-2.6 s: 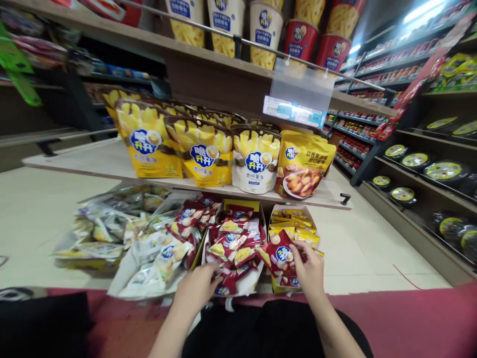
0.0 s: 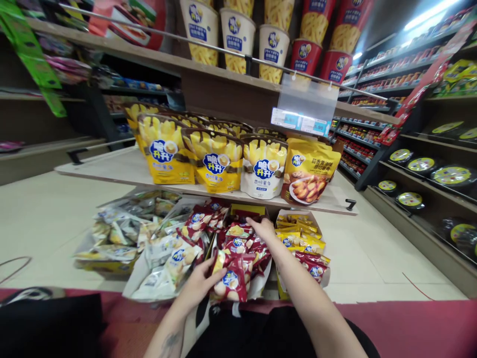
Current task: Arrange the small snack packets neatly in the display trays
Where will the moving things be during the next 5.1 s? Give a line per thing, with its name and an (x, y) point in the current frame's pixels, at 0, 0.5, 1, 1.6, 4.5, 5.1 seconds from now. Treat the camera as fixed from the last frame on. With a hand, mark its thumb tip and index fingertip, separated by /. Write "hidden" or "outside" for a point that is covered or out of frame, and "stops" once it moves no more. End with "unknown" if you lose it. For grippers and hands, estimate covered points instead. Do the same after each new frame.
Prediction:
red snack packet: (230, 280) (236, 300) (233, 304) (224, 299) (274, 248) (292, 257)
bunch of red snack packets: (242, 237) (241, 235) (242, 239) (249, 235) (365, 244) (312, 236)
left hand: (229, 268)/(226, 261) (234, 284)/(234, 276) (227, 289)/(233, 276) (219, 280)/(221, 265) (273, 251)/(267, 245) (289, 255)/(280, 238)
right hand: (248, 220)/(255, 224) (239, 239)/(250, 229) (245, 250)/(248, 236) (260, 241)/(265, 232) (363, 246)/(365, 248) (311, 229)/(313, 228)

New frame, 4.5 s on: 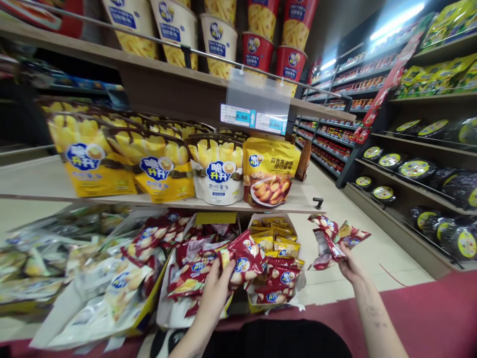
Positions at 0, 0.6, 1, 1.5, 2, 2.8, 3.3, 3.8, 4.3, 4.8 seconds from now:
red snack packet: (242, 257) (265, 264) (261, 271) stops
bunch of red snack packets: (335, 242) (282, 239) (284, 239) (287, 250) stops
bunch of red snack packets: (195, 275) (195, 275) (195, 275) (202, 278) (201, 275) (15, 268) (94, 225) (83, 240) stops
left hand: (234, 262)/(230, 255) (257, 263)/(248, 245) (261, 279)/(258, 255) (209, 317)/(213, 263) (216, 292)/(213, 258) (43, 266)/(37, 271) (94, 213)/(69, 225) (67, 243)/(7, 245) (219, 259)/(225, 234) (221, 256)/(231, 236)
right hand: (334, 244)/(337, 245) (283, 231)/(285, 230) (288, 227)/(291, 219) (304, 228)/(304, 227) (299, 252)/(306, 247) (322, 252)/(328, 252) (318, 255)/(328, 253) (325, 256)/(338, 253) (318, 257)/(332, 249) (206, 343)/(211, 299)

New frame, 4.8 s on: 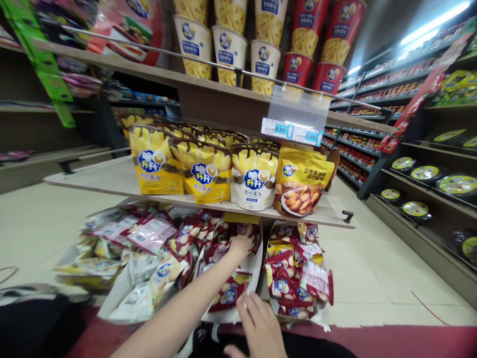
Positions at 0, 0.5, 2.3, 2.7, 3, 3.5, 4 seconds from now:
handful of red snack packets: (238, 238) (239, 242) (133, 213) (138, 215) (139, 219) (142, 225) (142, 225)
left hand: (244, 260)/(254, 241) (242, 265)/(259, 234) (157, 208)/(146, 212) (165, 220)/(149, 228) unknown
right hand: (233, 347)/(239, 303) (234, 331)/(235, 313) (242, 339)/(234, 311) (242, 340)/(234, 311) (242, 340)/(234, 310) (241, 338)/(234, 311) (240, 345)/(234, 311)

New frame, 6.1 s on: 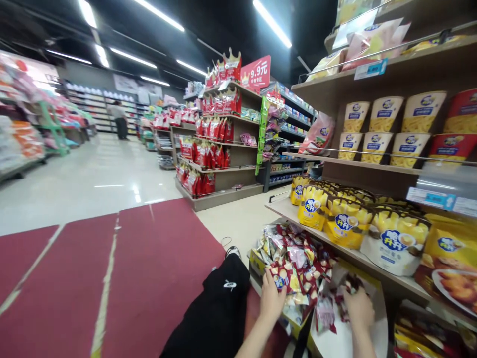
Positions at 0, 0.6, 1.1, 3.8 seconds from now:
stack of red snack packets: (282, 275) (283, 278) (295, 271) (319, 305)
left hand: (282, 287)/(267, 269) (264, 265)/(268, 264) (293, 268)/(297, 267) (314, 298)/(312, 294)
right hand: (345, 286)/(353, 288) (296, 284)/(298, 259) (310, 307)/(313, 277) (342, 323)/(341, 318)

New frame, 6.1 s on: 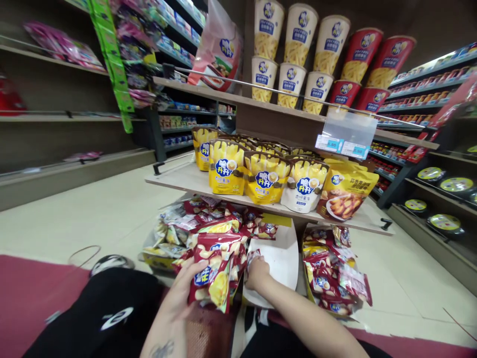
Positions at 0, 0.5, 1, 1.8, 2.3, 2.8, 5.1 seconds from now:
stack of red snack packets: hidden hidden (211, 267) (237, 273) (233, 275) (225, 273) hidden
red snack packet with pale back: (253, 262) (273, 236) (270, 240) hidden hidden hidden hidden
red snack packet: hidden hidden hidden (271, 260) (259, 258) (277, 244) hidden
right hand: (247, 286)/(252, 262) (279, 236)/(283, 233) (281, 240)/(279, 241) (267, 276)/(270, 274) (261, 286)/(279, 265) (280, 240)/(280, 239) unknown

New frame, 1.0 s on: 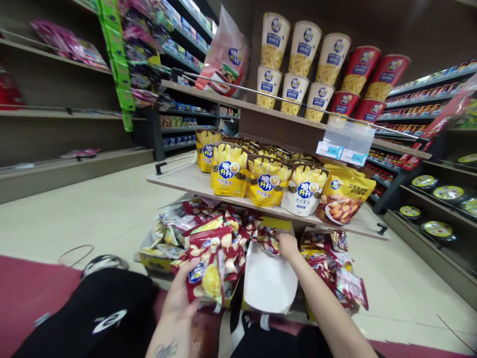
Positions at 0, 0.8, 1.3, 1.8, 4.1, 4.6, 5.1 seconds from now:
stack of red snack packets: (212, 267) (237, 275) (233, 276) (225, 274) hidden (223, 270) (219, 269)
red snack packet: hidden (270, 262) (259, 260) (276, 247) hidden (273, 255) (265, 252)
left hand: (203, 261)/(204, 252) (230, 270)/(235, 266) (231, 270)/(230, 267) (222, 267)/(222, 264) unknown
right hand: (279, 243)/(278, 243) (267, 278)/(268, 277) (259, 288)/(277, 268) (279, 242)/(278, 242) unknown

